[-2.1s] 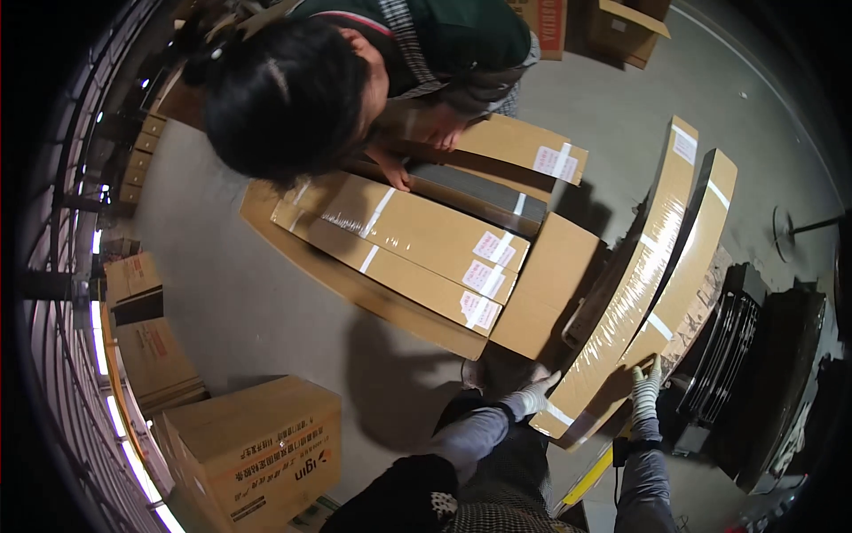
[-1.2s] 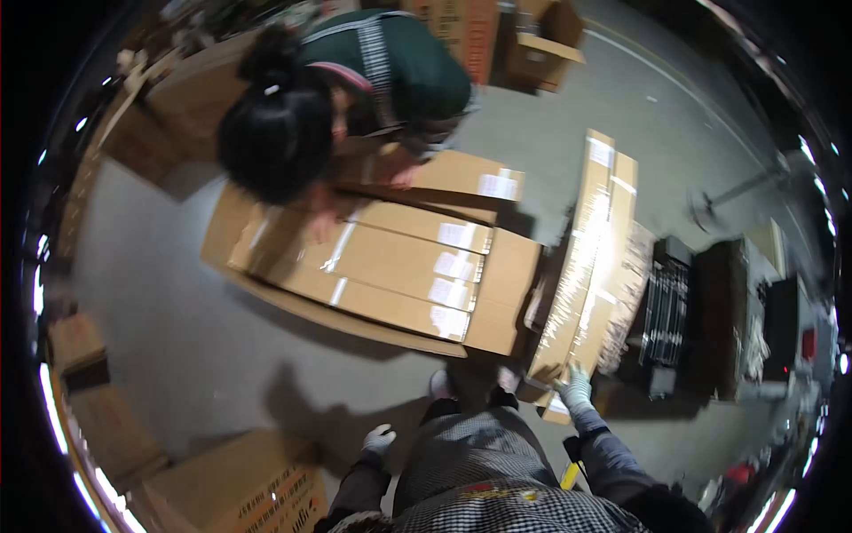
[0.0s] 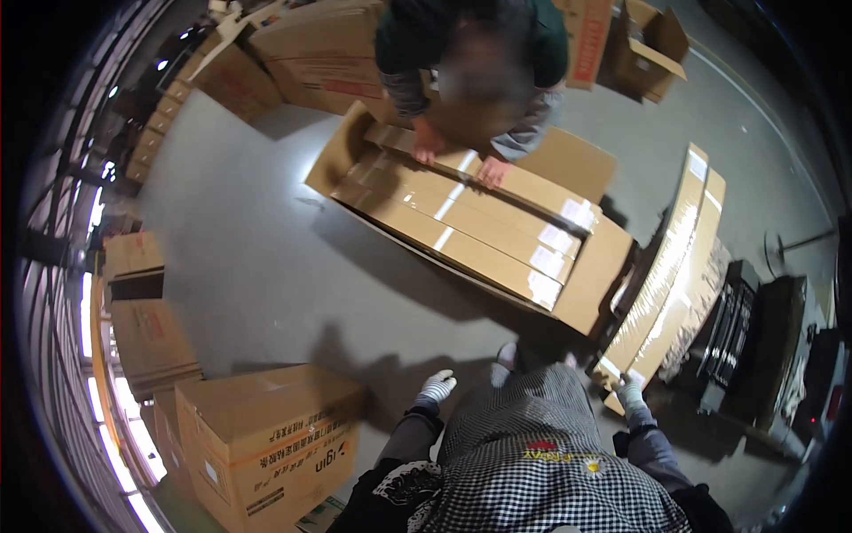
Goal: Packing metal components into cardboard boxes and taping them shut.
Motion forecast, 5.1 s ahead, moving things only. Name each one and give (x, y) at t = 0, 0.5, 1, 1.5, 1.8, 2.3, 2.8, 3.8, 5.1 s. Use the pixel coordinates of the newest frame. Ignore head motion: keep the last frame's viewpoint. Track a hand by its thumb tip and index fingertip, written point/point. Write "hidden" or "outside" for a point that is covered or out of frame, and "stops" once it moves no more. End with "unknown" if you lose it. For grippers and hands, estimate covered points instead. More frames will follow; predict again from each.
long banded bundle of metal strips with cardboard face: (686, 293) (686, 294) (676, 299) (463, 199) stops
right hand: (612, 387)/(622, 375) (596, 390)/(608, 379) (597, 390)/(606, 381) (606, 421)/(606, 414) (610, 423)/(610, 419) (616, 412)/(618, 406) (610, 402)/(614, 393) (606, 385)/(606, 377) (557, 300)/(557, 300)

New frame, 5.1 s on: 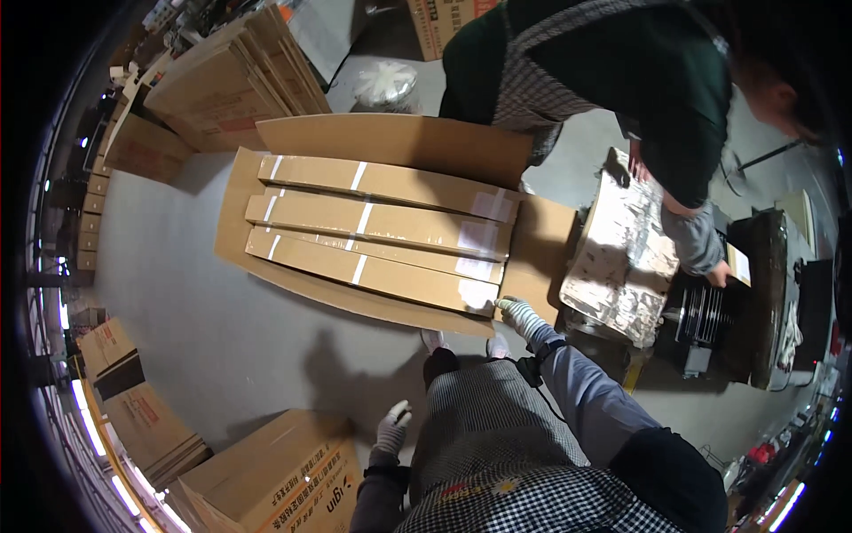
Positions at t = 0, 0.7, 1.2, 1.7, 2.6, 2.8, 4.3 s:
long banded bundle of metal strips with cardboard face: (366, 270) (352, 268) (345, 261) (394, 223) (539, 422) (533, 419) (573, 460)
left hand: (410, 416)/(407, 404) (357, 358)/(358, 344) (329, 268)/(342, 265) (473, 387)/(473, 360) (489, 531)/(521, 515) (484, 531)/(503, 521) (447, 449)/(443, 392)
right hand: (496, 302)/(498, 298) (507, 297)/(508, 296) (464, 299)/(504, 251) (494, 389)/(514, 310) (527, 477)/(538, 418) (518, 476)/(529, 412) (755, 416)/(763, 437)

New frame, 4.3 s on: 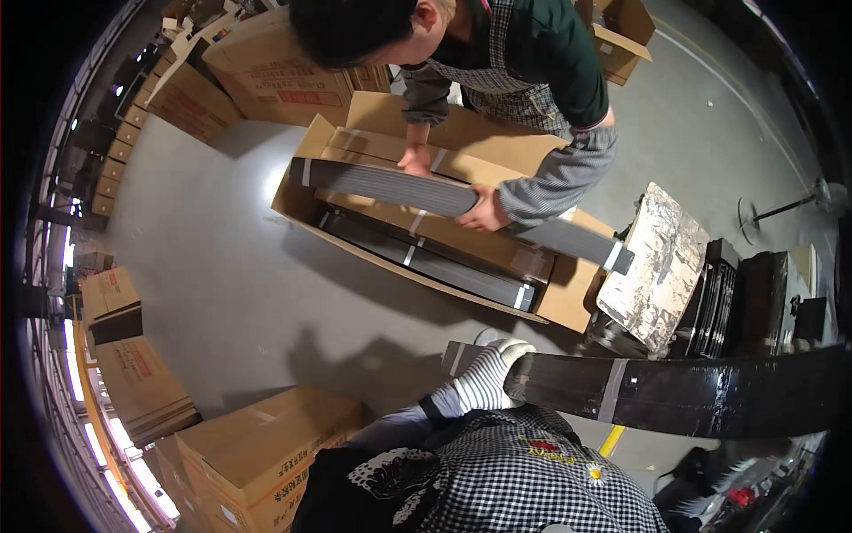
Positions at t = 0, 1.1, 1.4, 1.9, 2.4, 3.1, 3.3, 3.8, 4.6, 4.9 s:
long banded bundle of metal strips with cardboard face: (639, 393) (246, 127) (282, 71) (333, 101) (688, 372) (675, 344) (673, 332) (744, 316) (758, 279) (758, 279)
left hand: (518, 403)/(525, 348) (220, 233)/(186, 214) (224, 293)/(208, 279) (271, 251)/(268, 234) (372, 196)/(382, 176) (514, 211)/(524, 198) (519, 222)/(526, 215) (608, 265)/(605, 269) (631, 339)/(629, 340) (621, 343)/(617, 345)
right hand: (758, 408)/(765, 426) (487, 42)/(460, 68) (235, 89)/(250, 60) (322, 84)/(338, 69) (692, 346)/(695, 316) (661, 326)/(654, 314) (672, 329)/(667, 321) (721, 347)/(714, 340) (686, 355)/(675, 350) (687, 355)/(675, 349)

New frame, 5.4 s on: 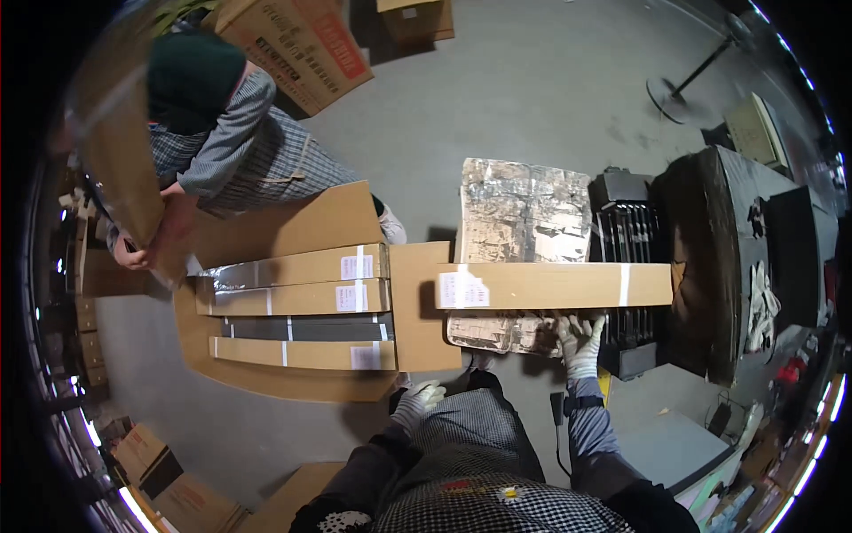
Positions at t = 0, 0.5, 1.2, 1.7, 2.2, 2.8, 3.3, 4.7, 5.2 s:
long banded bundle of metal strips with cardboard face: (559, 285) (532, 299) (422, 488) outside outside outside outside outside outside
left hand: (429, 388)/(439, 384) (372, 399)/(378, 392) (287, 442)/(274, 411) (393, 521)/(404, 482) outside (392, 527)/(355, 501) (390, 523)/(386, 505) (436, 468)/(427, 447) (440, 487)/(438, 469)
right hand: (602, 317)/(588, 333) (547, 293)/(550, 289) (430, 429)/(431, 419) (468, 479)/(467, 467) (452, 504)/(447, 479) (406, 524)/(409, 499) (399, 522)/(409, 518) (379, 514)/(377, 484) (382, 518)/(382, 489)

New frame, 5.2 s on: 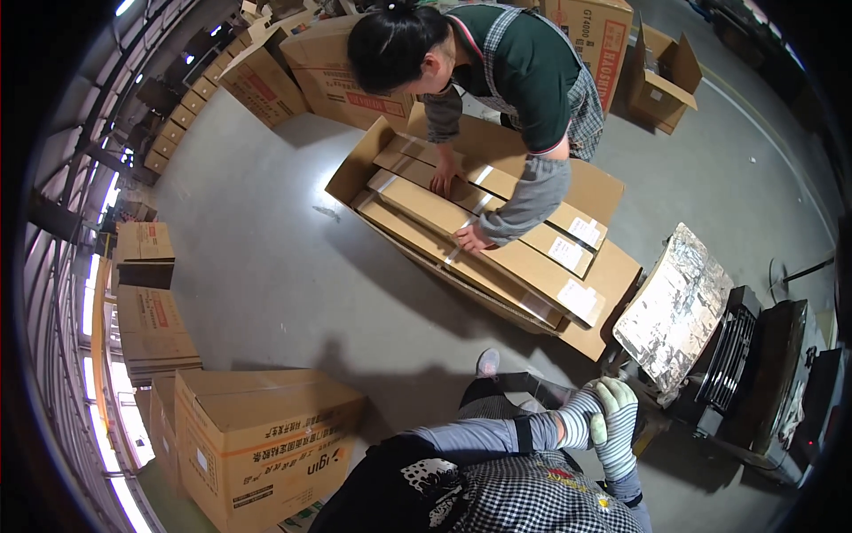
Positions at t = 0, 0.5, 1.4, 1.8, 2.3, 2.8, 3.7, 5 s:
long banded bundle of metal strips with cardboard face: (549, 397) (545, 394) (555, 388) (556, 387) (551, 390) (546, 390) (546, 384) (375, 295)
left hand: (597, 427)/(598, 412) (602, 429)/(605, 406) (594, 432)/(597, 415) (595, 435)/(595, 418) (575, 443)/(580, 430) (587, 438)/(590, 420) (576, 440)/(587, 419) (359, 340)/(325, 300)

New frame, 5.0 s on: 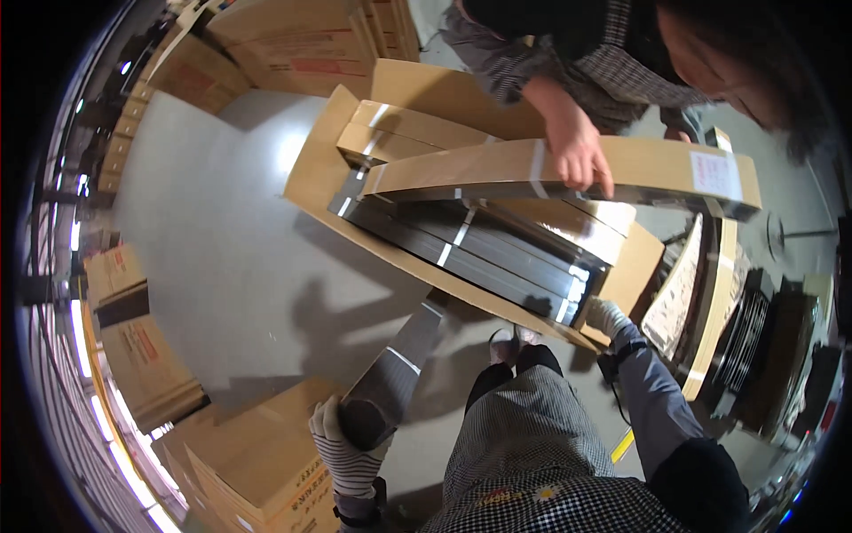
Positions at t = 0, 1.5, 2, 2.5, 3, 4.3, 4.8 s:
long banded bundle of metal strips with cardboard face: (395, 370) (387, 368) (377, 379) (355, 370) (363, 356) (386, 342) (380, 345)
long banded bundle of metal strips with cardboard face: (463, 240) (412, 222) (398, 232) (590, 283) (674, 332) (709, 298) (703, 290)
left hand: (389, 429)/(335, 401) (387, 446)/(353, 442) (397, 436)/(343, 437) (358, 399)/(304, 387) (349, 381)/(299, 361) (371, 385)/(326, 360) (371, 389)/(325, 365)
right hand: (599, 321)/(599, 317) (487, 284)/(475, 253) (563, 310)/(562, 256) (632, 401)/(668, 362) (633, 450)/(675, 433) (684, 363)/(711, 355) (687, 353)/(710, 352)

